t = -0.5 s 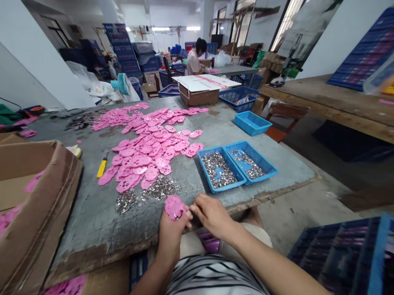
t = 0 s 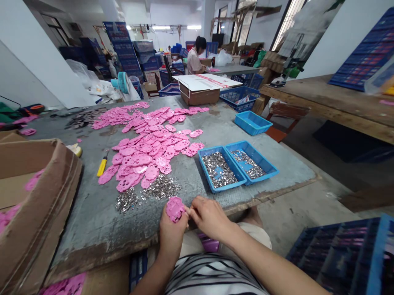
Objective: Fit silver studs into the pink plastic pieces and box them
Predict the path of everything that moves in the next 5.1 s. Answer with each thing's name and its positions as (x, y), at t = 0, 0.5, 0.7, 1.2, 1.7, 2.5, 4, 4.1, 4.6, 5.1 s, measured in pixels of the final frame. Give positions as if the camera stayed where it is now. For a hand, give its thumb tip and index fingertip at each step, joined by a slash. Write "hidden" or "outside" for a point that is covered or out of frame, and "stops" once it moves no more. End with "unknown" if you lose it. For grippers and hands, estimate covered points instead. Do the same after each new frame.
pink plastic piece with silver studs: (175, 208) (174, 203) (176, 211) (179, 215) (181, 217) (182, 211) hidden hidden hidden hidden
left hand: (187, 212)/(179, 205) (190, 210)/(181, 203) (179, 200)/(182, 202) (168, 194)/(186, 204) (170, 196)/(190, 205) (191, 218)/(186, 202) outside (44, 294)/(46, 294) (62, 281)/(60, 286) (62, 283)/(65, 289)
right hand: (186, 209)/(191, 214) (189, 204)/(191, 212) (189, 203)/(192, 210) (184, 211)/(189, 217) (184, 215)/(191, 220) (186, 209)/(187, 216) (183, 205)/(186, 206) (182, 205)/(185, 207) (184, 203)/(187, 203) (181, 162)/(181, 159)

